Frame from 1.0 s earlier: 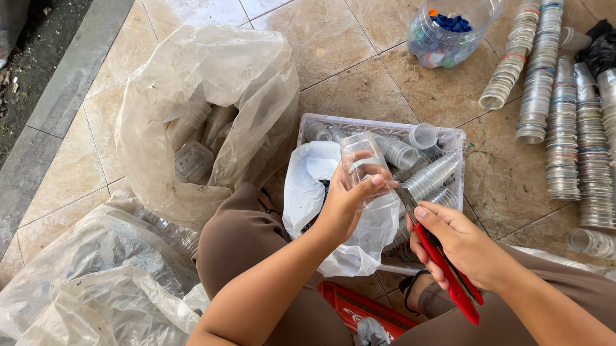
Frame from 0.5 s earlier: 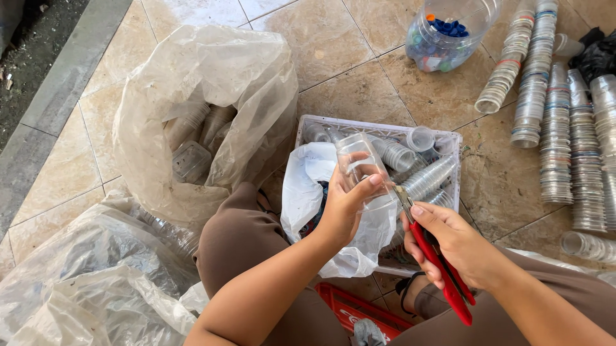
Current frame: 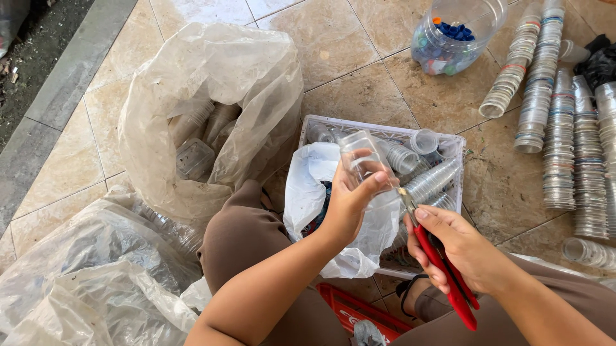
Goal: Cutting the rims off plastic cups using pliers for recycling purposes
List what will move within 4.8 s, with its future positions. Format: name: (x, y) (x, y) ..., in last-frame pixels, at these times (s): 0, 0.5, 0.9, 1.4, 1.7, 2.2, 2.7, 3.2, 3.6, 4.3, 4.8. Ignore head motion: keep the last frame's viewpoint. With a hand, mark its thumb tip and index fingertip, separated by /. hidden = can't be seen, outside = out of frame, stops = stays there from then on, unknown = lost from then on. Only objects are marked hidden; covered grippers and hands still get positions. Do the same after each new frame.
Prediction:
left hand: (381, 181)/(371, 152) (379, 177)/(373, 150) (381, 176)/(373, 153) (379, 175)/(371, 152) (380, 177)/(371, 154) (382, 177)/(374, 154) (381, 175)/(370, 154) (382, 175)/(364, 155) (381, 175)/(364, 156) (362, 172)/(358, 153) (373, 171)/(368, 152)

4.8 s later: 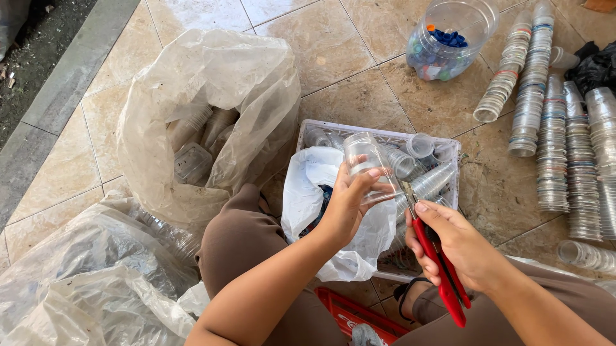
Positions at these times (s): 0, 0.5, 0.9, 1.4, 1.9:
left hand: (371, 175)/(366, 156) (382, 183)/(372, 160) stops

